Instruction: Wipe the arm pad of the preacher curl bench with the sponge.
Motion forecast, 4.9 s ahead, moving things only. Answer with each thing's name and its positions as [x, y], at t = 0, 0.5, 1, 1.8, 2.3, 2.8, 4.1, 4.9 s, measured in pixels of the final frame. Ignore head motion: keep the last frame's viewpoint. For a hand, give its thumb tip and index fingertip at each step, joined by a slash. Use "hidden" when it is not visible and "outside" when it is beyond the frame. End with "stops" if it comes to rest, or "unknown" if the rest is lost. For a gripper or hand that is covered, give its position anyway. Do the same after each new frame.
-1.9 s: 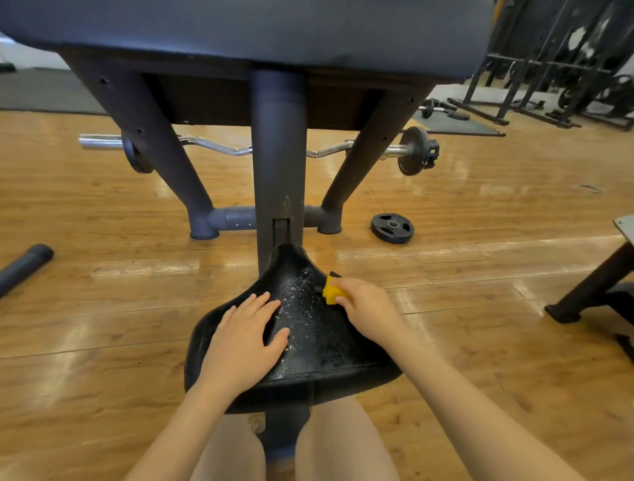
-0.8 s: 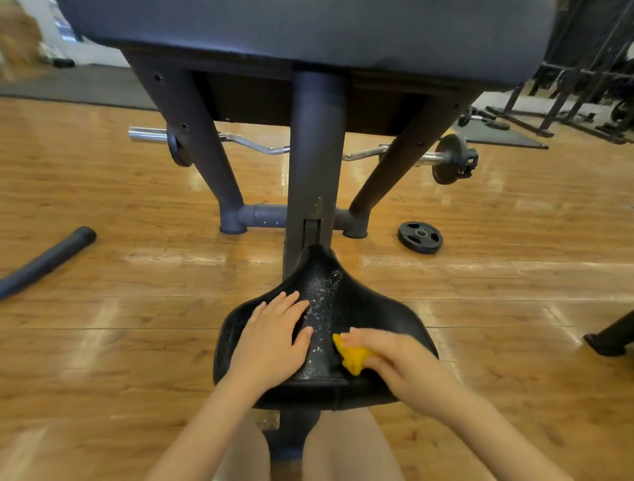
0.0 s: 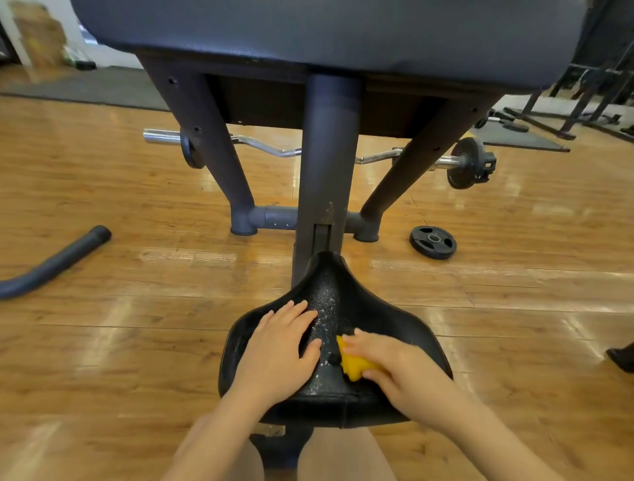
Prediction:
yellow and black sponge cloth: [355, 360] [328, 252] [354, 348] [326, 258] [342, 371] [313, 292] [331, 335] [327, 353]
left hand: [322, 328]/[321, 294] [317, 327]/[320, 296] [317, 327]/[320, 296] [283, 358]/[254, 312] [273, 368]/[253, 312] [273, 366]/[253, 313] [269, 367]/[254, 310] [283, 410]/[226, 331]
right hand: [356, 367]/[332, 335] [327, 257]/[321, 245] [355, 352]/[333, 325] [325, 263]/[321, 249] [346, 376]/[317, 354] [316, 293]/[302, 275] [336, 339]/[308, 325] [332, 355]/[302, 342]

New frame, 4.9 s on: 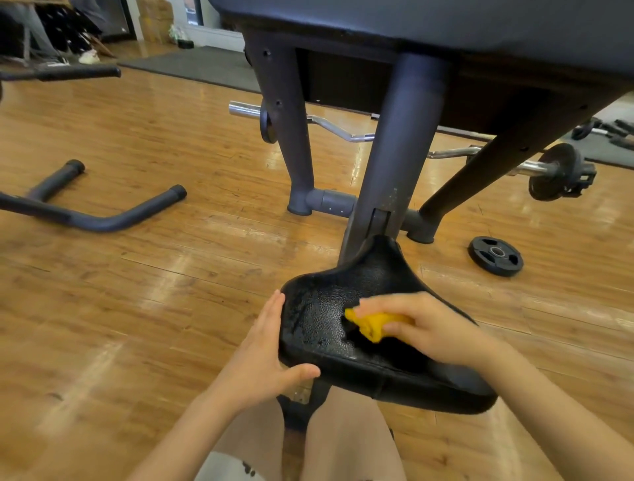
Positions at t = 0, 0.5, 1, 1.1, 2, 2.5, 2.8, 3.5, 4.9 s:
yellow and black sponge cloth: [373, 323] [327, 335] [301, 285] [282, 306] [373, 360] [435, 261] [411, 258] [385, 232] [367, 229]
left hand: [320, 367]/[280, 284] [321, 369]/[265, 293] [323, 367]/[278, 291] [324, 367]/[283, 294] [329, 362]/[274, 287] [370, 314]/[358, 274] [365, 313]/[358, 276] stops
right hand: [377, 327]/[351, 307] [331, 337]/[304, 319] [303, 284]/[285, 274] [287, 301]/[268, 292] [380, 366]/[356, 346] [431, 247]/[423, 236] [406, 253]/[398, 252] [384, 234]/[381, 226] [365, 225]/[362, 230]

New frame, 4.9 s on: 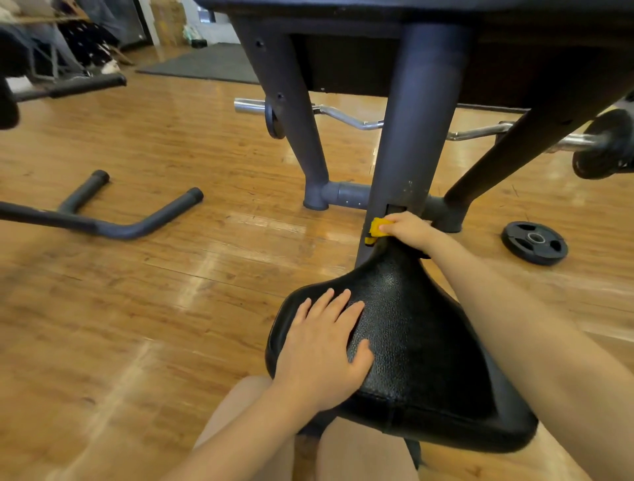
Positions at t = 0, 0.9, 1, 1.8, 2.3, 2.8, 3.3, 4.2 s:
yellow and black sponge cloth: [379, 229] [454, 255] [426, 255] [486, 309] [508, 325] [552, 411] [539, 381] [434, 412]
left hand: [370, 339]/[365, 290] [369, 335]/[367, 287] [370, 329]/[367, 287] [374, 340]/[368, 293] [374, 343]/[364, 301] [376, 342]/[364, 301] [371, 335]/[365, 294] [291, 444]/[348, 324]
right hand: [377, 226]/[374, 231] [454, 238]/[447, 237] [427, 241]/[420, 243] [483, 305]/[468, 305] [507, 319]/[485, 314] [554, 383]/[538, 384] [537, 376]/[529, 364] [432, 419]/[442, 391]

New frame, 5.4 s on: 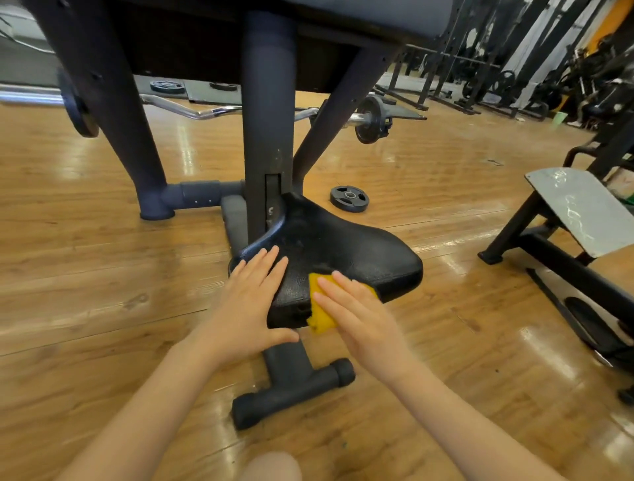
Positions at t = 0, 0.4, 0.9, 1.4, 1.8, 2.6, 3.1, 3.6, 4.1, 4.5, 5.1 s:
yellow and black sponge cloth: [329, 301] [266, 312] [264, 304] [260, 305] [283, 309] [256, 280] [249, 263] [257, 257] [262, 242] [280, 206] [245, 240]
left hand: [306, 330]/[283, 245] [277, 350]/[239, 270] [284, 351]/[240, 268] [281, 348]/[238, 265] [279, 332]/[268, 292] [274, 267]/[243, 246] [264, 259]/[237, 232] [269, 255]/[252, 228] [271, 243]/[268, 221] [292, 202]/[275, 188] [251, 243]/[263, 236]
right hand: [335, 319]/[318, 285] [265, 329]/[242, 304] [264, 336]/[245, 298] [257, 345]/[238, 301] [276, 330]/[258, 283] [298, 262]/[297, 252] [328, 246]/[321, 231] [320, 252]/[313, 232] [318, 252]/[312, 231] [320, 257]/[313, 249] [324, 251]/[314, 235]

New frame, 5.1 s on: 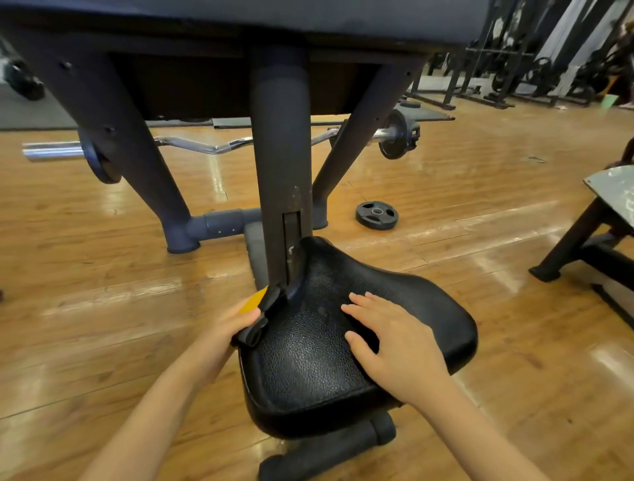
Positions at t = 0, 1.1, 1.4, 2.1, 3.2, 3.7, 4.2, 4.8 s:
yellow and black sponge cloth: [258, 310] [296, 345] [327, 308] [311, 249] [342, 312] [370, 322] [382, 346] hidden
left hand: [263, 316]/[278, 301] [336, 363]/[316, 304] [362, 317]/[345, 272] [291, 353]/[254, 310] [296, 352]/[261, 311] [292, 352]/[260, 311] [302, 365]/[263, 322] unknown
right hand: [350, 332]/[337, 300] [385, 296]/[375, 271] [395, 289]/[384, 266] [290, 262]/[294, 249] [339, 337]/[315, 310] [348, 351]/[345, 296] [378, 411]/[354, 330] unknown

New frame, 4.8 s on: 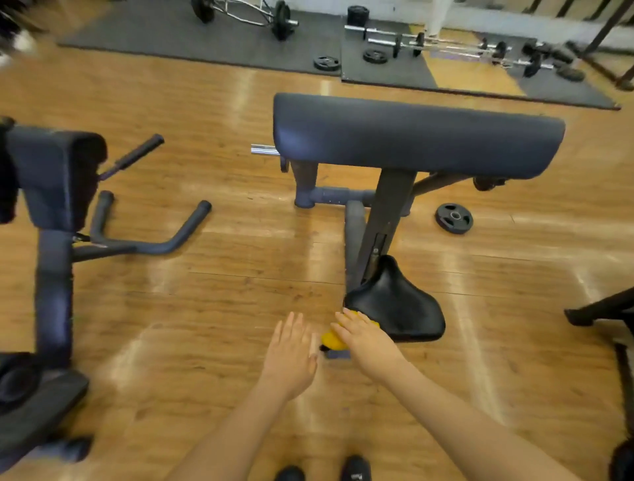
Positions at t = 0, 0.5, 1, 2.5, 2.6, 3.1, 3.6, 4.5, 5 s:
yellow and black sponge cloth: [342, 335] [183, 376] outside [5, 117] [25, 125] [21, 127] [20, 132] [22, 136] [41, 141]
left hand: [316, 346]/[310, 313] [157, 394]/[131, 357] outside outside outside outside stops
right hand: [347, 338]/[327, 311] [200, 367]/[171, 338] [3, 304]/outside [15, 118]/[7, 101] [10, 134]/[16, 121] [2, 129]/[23, 124] [6, 135]/[23, 124] [14, 143]/[13, 127] [38, 146]/[38, 131]

